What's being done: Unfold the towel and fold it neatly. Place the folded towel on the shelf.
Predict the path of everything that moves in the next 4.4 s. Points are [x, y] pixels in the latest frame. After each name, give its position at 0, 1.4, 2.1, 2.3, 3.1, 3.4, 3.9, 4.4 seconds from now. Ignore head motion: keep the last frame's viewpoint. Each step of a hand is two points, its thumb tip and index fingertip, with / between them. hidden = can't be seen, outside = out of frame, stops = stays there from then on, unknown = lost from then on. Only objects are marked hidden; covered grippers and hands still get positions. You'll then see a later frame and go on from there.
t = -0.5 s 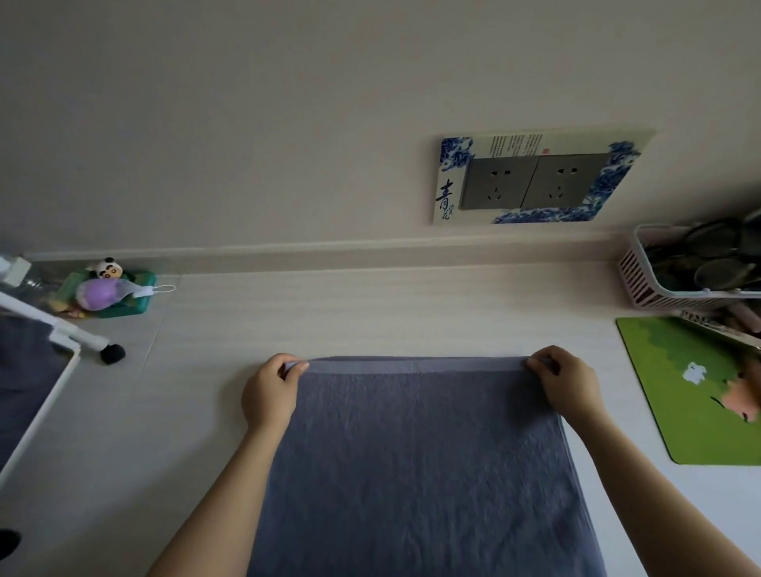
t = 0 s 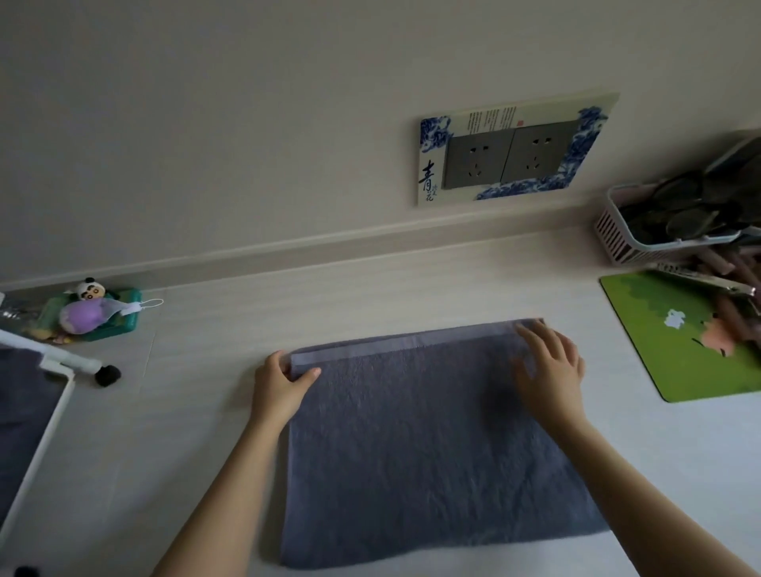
gray-purple towel: [430, 443] [526, 444] [512, 438] [507, 440] [302, 454] [84, 517] outside outside
left hand: [321, 371]/[294, 363] [576, 409]/[570, 382] [500, 392]/[471, 364] [451, 405]/[417, 373] [212, 486]/[206, 497] outside outside outside
right hand: [516, 362]/[519, 331] [625, 451]/[594, 446] [611, 461]/[598, 438] [594, 395]/[603, 380] [368, 394]/[388, 387] [169, 414]/[169, 354] outside outside

